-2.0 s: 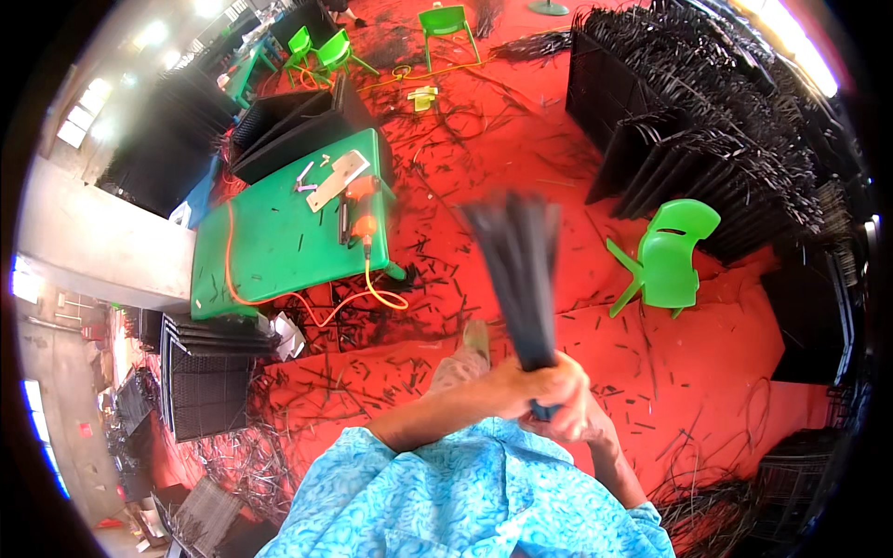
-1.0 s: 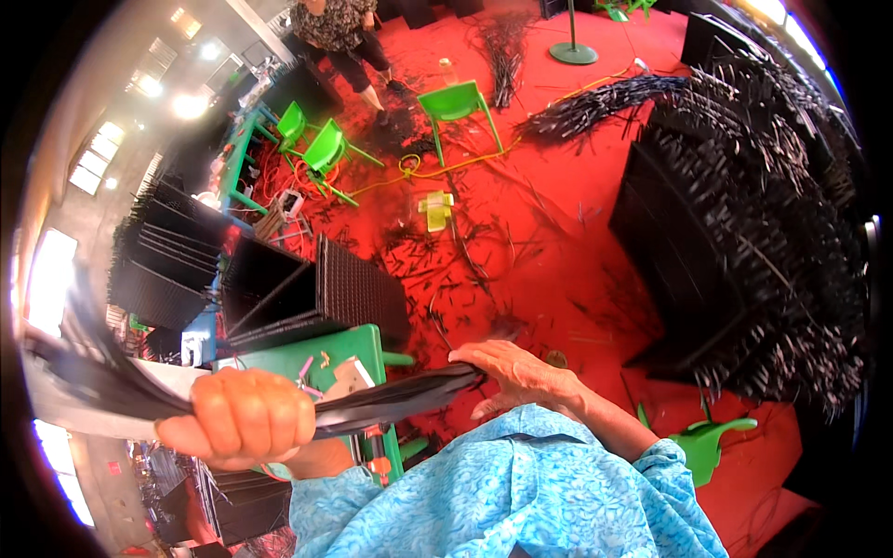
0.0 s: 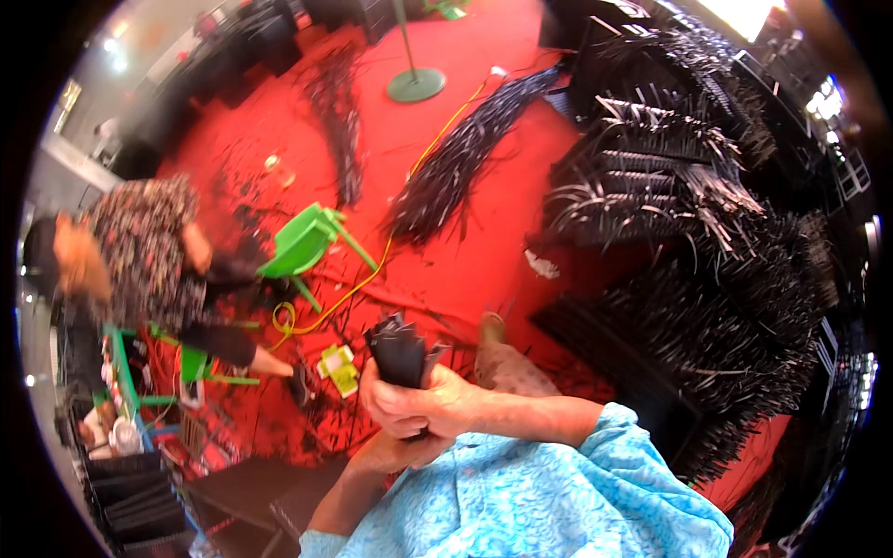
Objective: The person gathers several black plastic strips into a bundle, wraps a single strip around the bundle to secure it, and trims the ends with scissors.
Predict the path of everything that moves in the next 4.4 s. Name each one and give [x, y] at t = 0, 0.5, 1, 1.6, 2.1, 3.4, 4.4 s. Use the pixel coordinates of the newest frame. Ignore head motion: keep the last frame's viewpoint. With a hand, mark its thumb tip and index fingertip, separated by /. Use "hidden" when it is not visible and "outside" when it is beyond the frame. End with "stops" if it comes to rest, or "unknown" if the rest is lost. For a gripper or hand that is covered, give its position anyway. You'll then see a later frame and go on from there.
bundle of black plastic strips: [402, 365] outside outside outside outside outside outside
left hand: [437, 437]/[445, 423] [445, 44]/[431, 79] outside outside outside outside outside
right hand: [378, 392]/[372, 400] outside [564, 23]/[547, 21] [587, 28]/[582, 32] [649, 7]/[648, 9] outside outside

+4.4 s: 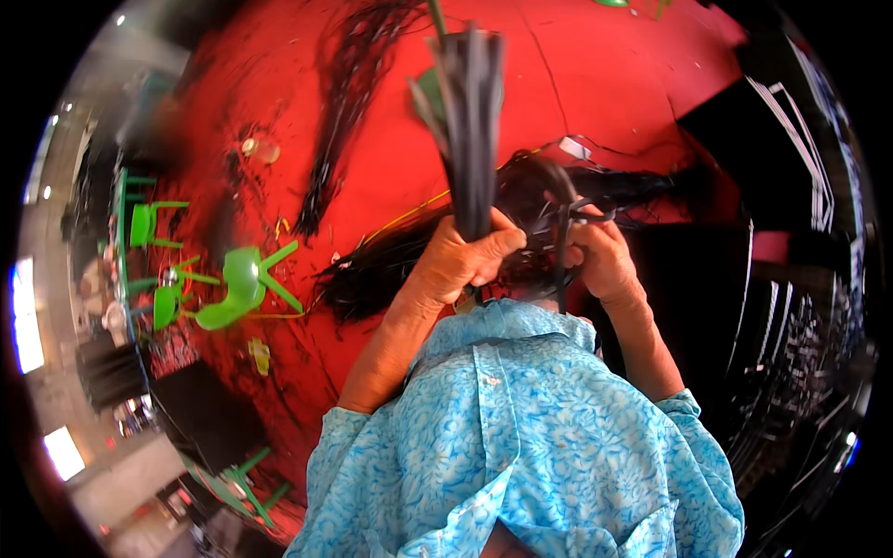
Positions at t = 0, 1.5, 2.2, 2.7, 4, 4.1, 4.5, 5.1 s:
bundle of black plastic strips: [472, 188] [559, 211] [476, 224] [472, 231] [494, 213] [498, 215] [495, 213] [488, 237]
loose bunch of long black plastic strips: [565, 216] [522, 202] [520, 262] [510, 249] [515, 249] [519, 252] [516, 249] [527, 238]
left hand: [513, 233]/[511, 238] [533, 232]/[522, 230] [506, 265]/[502, 263] [508, 282]/[498, 268] [512, 263]/[507, 257] [514, 269]/[508, 264] [514, 266]/[506, 258] [497, 274]/[491, 260]
right hand: [572, 228]/[557, 208] [539, 238]/[528, 223] [511, 265]/[503, 243] [516, 245]/[513, 238] [515, 258]/[500, 234] [516, 257]/[503, 234] [516, 252]/[508, 242] [524, 238]/[515, 233]

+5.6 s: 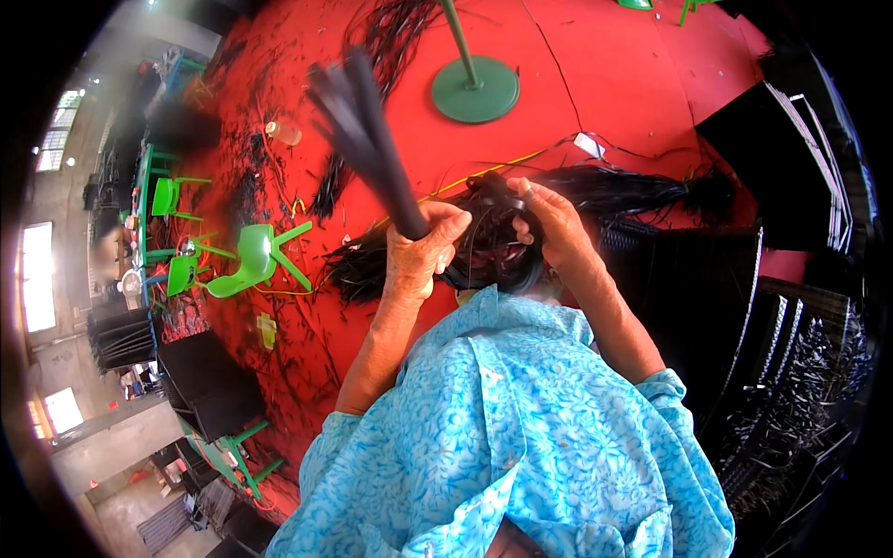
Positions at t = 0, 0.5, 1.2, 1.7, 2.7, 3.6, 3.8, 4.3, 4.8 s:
bundle of black plastic strips: [391, 188] [470, 198] [451, 206] [367, 197] [351, 199] [350, 173] [301, 202] [336, 182] [474, 192]
loose bunch of long black plastic strips: [509, 206] [513, 244] [496, 246] [526, 238] [544, 229] [581, 232] [614, 235] [629, 253] [524, 259]
left hand: [466, 216]/[463, 208] [503, 232]/[493, 226] [445, 235]/[432, 217] [418, 211]/[417, 218] [392, 206]/[396, 205] [390, 187]/[396, 180] [314, 182]/[323, 175] [364, 180]/[370, 171] [507, 243]/[510, 231]
right hand: [525, 183]/[509, 182] [508, 205]/[495, 201] [485, 246]/[482, 233] [536, 210]/[521, 212] [550, 216]/[547, 204] [600, 231]/[589, 220] [634, 236]/[630, 221] [644, 248]/[634, 247] [545, 221]/[534, 223]

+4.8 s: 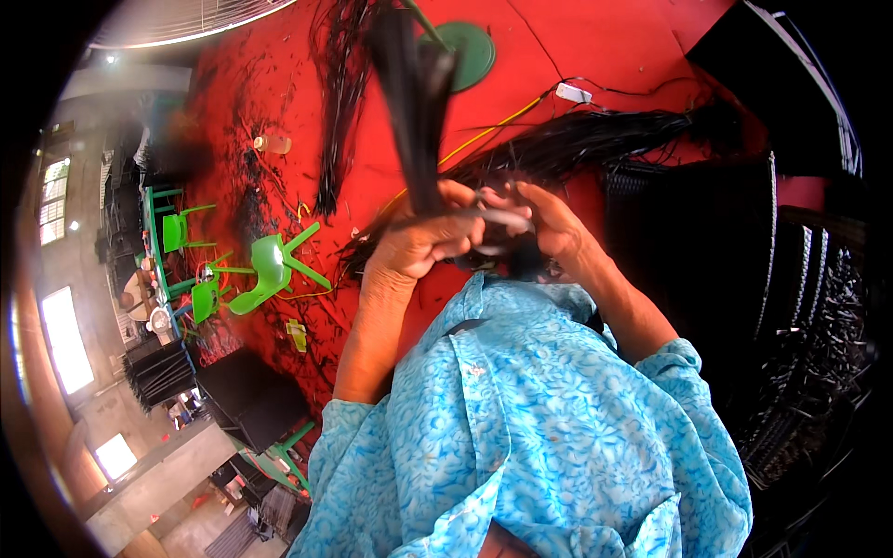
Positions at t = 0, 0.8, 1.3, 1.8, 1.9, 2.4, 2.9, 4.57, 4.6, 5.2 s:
bundle of black plastic strips: [421, 167] [535, 260] [515, 229] [345, 298] [330, 292] [307, 166] [288, 213] [427, 225] [420, 229] [376, 303]
loose bunch of long black plastic strips: [509, 223] [485, 159] [463, 75] outside outside [368, 75] [346, 106] [503, 164] [508, 162] [601, 146]
left hand: [466, 213]/[470, 199] [522, 304]/[527, 288] [504, 273]/[508, 260] [367, 288]/[376, 282] [348, 278]/[361, 269] [336, 149]/[349, 126] [302, 203]/[330, 192] [439, 280]/[434, 268] [431, 284]/[425, 275] [382, 341]/[377, 339]
right hand: [524, 179]/[512, 183] [502, 134]/[488, 151] [487, 46]/[471, 66] outside outside [365, 82]/[392, 84] [346, 115]/[371, 117] [529, 121]/[523, 127] [535, 121]/[530, 126] [618, 120]/[608, 117]

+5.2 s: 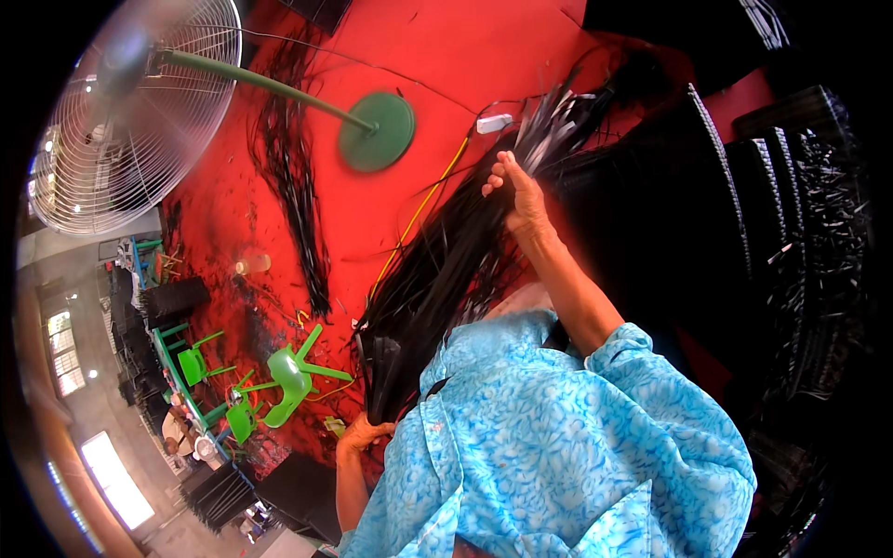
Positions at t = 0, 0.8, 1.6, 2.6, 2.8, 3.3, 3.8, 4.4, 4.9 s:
bundle of black plastic strips: [380, 391] [340, 347] [369, 295] [341, 377] [336, 384] [345, 385] [342, 387] [351, 387] [369, 379]
loose bunch of long black plastic strips: [509, 181] [513, 148] [454, 277] [510, 225] [515, 219] [513, 211] [493, 222] [482, 233] [483, 222]
left hand: [395, 420]/[391, 420] [377, 361]/[377, 365] [410, 292]/[415, 292] [345, 360]/[353, 359] [343, 367]/[350, 367] [351, 370]/[359, 368] [348, 373]/[357, 372] [359, 371]/[367, 368] [374, 362]/[386, 364]
right hand: [513, 149]/[506, 151] [530, 103]/[517, 108] [457, 233]/[453, 241] [521, 184]/[506, 180] [530, 183]/[516, 161] [537, 167]/[500, 158] [513, 213]/[481, 163] [472, 229]/[458, 189] [470, 190]/[451, 186]

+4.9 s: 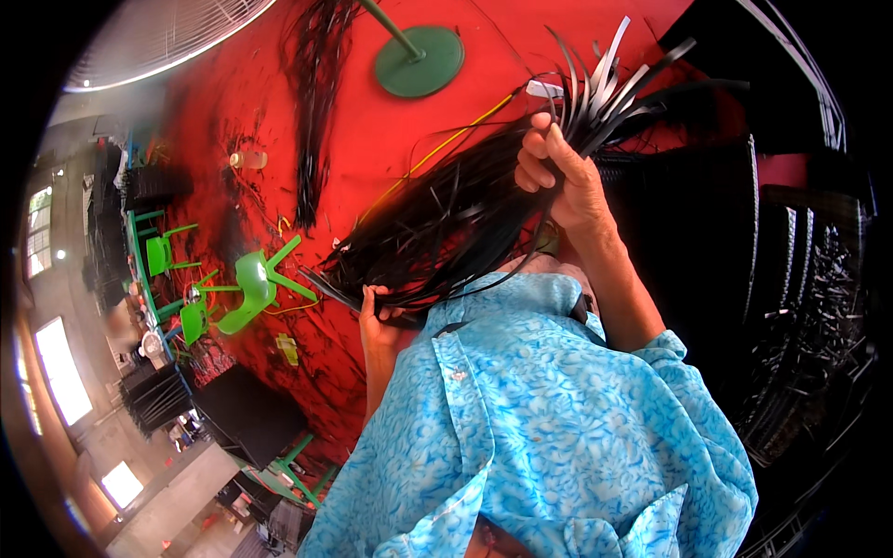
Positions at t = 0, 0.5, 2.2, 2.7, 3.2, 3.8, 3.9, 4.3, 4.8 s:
bundle of black plastic strips: [352, 301] [333, 277] [262, 549] [295, 452] [265, 478] [233, 466] [232, 468] [228, 449] [229, 443]
loose bunch of long black plastic strips: [558, 165] [574, 128] [156, 401] [188, 394] [205, 416] [221, 436] [223, 438] [228, 434] [229, 431]
left hand: [363, 284]/[375, 289] [346, 253]/[352, 248] [241, 553]/[239, 552] [289, 448]/[299, 440] [266, 470]/[269, 466] [224, 454]/[228, 450] [223, 454]/[226, 451] [228, 441]/[226, 438] [229, 435]/[230, 434]
right hand: [559, 128]/[537, 117] [627, 47]/[610, 46] [126, 404]/[127, 399] [182, 396]/[188, 398] [207, 421]/[211, 423] [225, 442]/[231, 442] [228, 444]/[233, 443] [234, 442]/[237, 440] [235, 440]/[239, 439]

